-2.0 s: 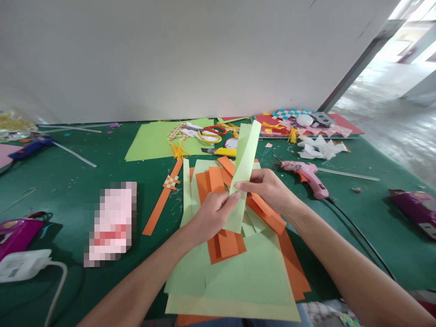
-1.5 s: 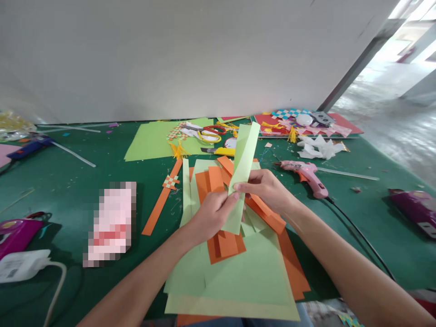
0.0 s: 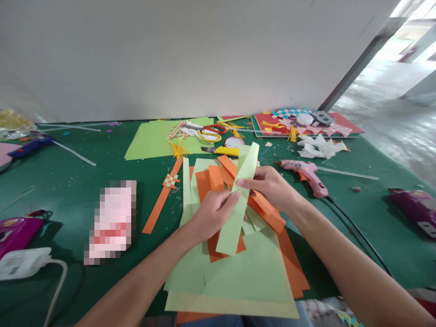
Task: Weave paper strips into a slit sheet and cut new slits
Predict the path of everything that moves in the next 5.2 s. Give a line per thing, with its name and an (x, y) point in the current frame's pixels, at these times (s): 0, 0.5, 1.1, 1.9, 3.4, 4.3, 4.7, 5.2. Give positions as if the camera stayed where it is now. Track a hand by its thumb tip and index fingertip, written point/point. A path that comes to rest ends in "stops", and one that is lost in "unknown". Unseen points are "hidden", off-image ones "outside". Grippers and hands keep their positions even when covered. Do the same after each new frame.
light green paper strip: (238, 197) (238, 197) (234, 197) (238, 203) (227, 210) (229, 212) (229, 218) (230, 220)
left hand: (242, 192)/(242, 213) (242, 192)/(244, 212) (239, 190)/(244, 211) (243, 195)/(244, 221) (239, 189)/(242, 209) (241, 192)/(245, 213) stops
right hand: (238, 183)/(240, 189) (236, 183)/(239, 190) (237, 187)/(241, 194) (248, 169)/(251, 175) (243, 193)/(248, 197) (261, 159)/(262, 162) (240, 178)/(256, 185) (240, 178)/(251, 185)

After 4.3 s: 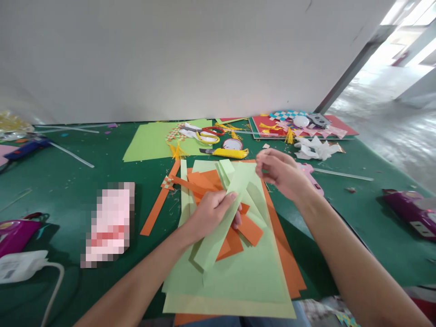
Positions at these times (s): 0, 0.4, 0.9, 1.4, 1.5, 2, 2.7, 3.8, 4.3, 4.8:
light green paper strip: (227, 213) (227, 219) (227, 220) (226, 220) (225, 217) (222, 215) (225, 223) (222, 221) (221, 225) (223, 229)
left hand: (238, 193)/(242, 214) (242, 195)/(243, 215) (243, 198)/(242, 215) (243, 197)/(242, 215) (240, 194)/(241, 210) (238, 192)/(238, 209) (241, 197)/(241, 211) (235, 190)/(238, 207) (238, 196)/(236, 213) (242, 198)/(242, 223)
right hand: (258, 161)/(259, 164) (237, 180)/(252, 186) (237, 180)/(248, 186) (236, 181)/(245, 187) (236, 185)/(241, 189) (237, 189)/(246, 195) (237, 184)/(243, 188) (239, 193)/(242, 195) (241, 202)/(242, 206) (254, 188)/(259, 189)

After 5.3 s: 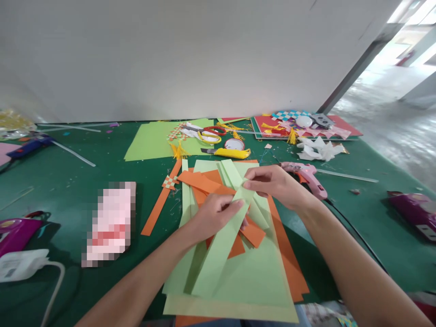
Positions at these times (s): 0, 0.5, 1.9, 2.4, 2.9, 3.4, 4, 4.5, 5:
light green paper strip: (225, 233) (227, 217) (249, 245) (233, 210) (222, 193) (224, 192) (230, 175) (231, 196) (232, 202)
left hand: (245, 200)/(247, 223) (243, 197)/(245, 212) (234, 188)/(232, 198) (209, 168)/(209, 176) (223, 178)/(223, 178) (228, 182)/(226, 185) (213, 171)/(219, 188) (230, 187)/(220, 199) (233, 191)/(224, 202)
right hand: (246, 184)/(249, 189) (249, 172)/(249, 178) (236, 191)/(239, 193) (236, 198)/(240, 200) (235, 194)/(237, 195) (229, 192)/(236, 197) (238, 180)/(238, 183) (236, 182)/(236, 180) (233, 190)/(245, 198)

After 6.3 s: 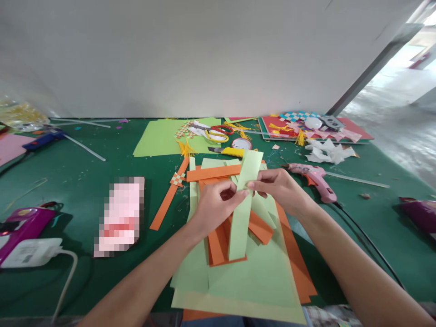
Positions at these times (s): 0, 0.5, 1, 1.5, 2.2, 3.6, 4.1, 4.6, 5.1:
light green paper strip: (244, 203) (246, 209) (247, 211) (244, 201) (239, 205) (182, 151) (250, 183) (249, 185) (242, 181)
left hand: (250, 192)/(232, 203) (254, 198)/(232, 206) (256, 200)/(233, 207) (249, 191)/(234, 202) (242, 186)/(231, 198) (191, 156)/(195, 158) (239, 181)/(242, 180) (248, 190)/(232, 202) (244, 186)/(231, 200)
right hand: (248, 184)/(255, 194) (262, 167)/(264, 177) (264, 163)/(265, 171) (255, 176)/(256, 185) (243, 194)/(251, 206) (245, 199)/(247, 207) (257, 170)/(258, 184) (249, 177)/(259, 189) (249, 184)/(252, 193)

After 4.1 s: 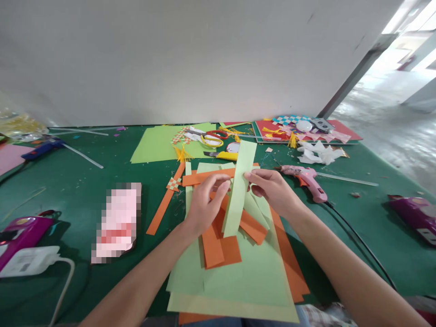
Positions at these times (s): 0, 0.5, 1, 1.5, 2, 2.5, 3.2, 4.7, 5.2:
light green paper strip: (240, 186) (239, 189) (233, 185) (233, 181) (231, 179) (228, 181) (214, 179) (223, 176) (224, 175)
left hand: (229, 185)/(233, 184) (238, 193)/(224, 205) (235, 189)/(223, 203) (236, 192)/(226, 203) (234, 187)/(218, 201) (236, 188)/(232, 193) (223, 179)/(221, 181) (233, 189)/(221, 200) (234, 190)/(219, 200)
right hand: (246, 174)/(248, 187) (239, 180)/(248, 192) (239, 188)/(243, 196) (238, 189)/(243, 197) (233, 194)/(244, 202) (238, 188)/(240, 192) (234, 200)/(236, 201) (228, 196)/(242, 203) (229, 198)/(243, 206)

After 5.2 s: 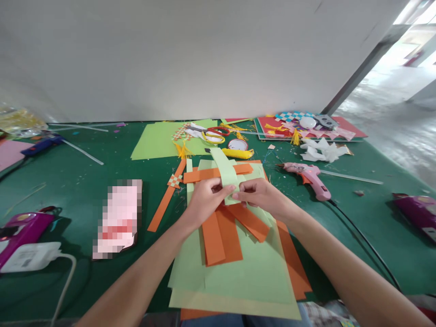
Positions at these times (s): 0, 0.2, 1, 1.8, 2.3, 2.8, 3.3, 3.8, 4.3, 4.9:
light green paper strip: (226, 172) (226, 172) (228, 172) (229, 172) (228, 173) (227, 171) (226, 169) (220, 161) (224, 168) (226, 170)
right hand: (231, 196)/(246, 203) (231, 196)/(245, 204) (227, 200)/(232, 206) (228, 201)/(232, 207) (227, 199)/(237, 206) (228, 200)/(238, 208) (229, 201)/(237, 209) (232, 201)/(238, 209) (233, 199)/(238, 206) (235, 194)/(243, 201)

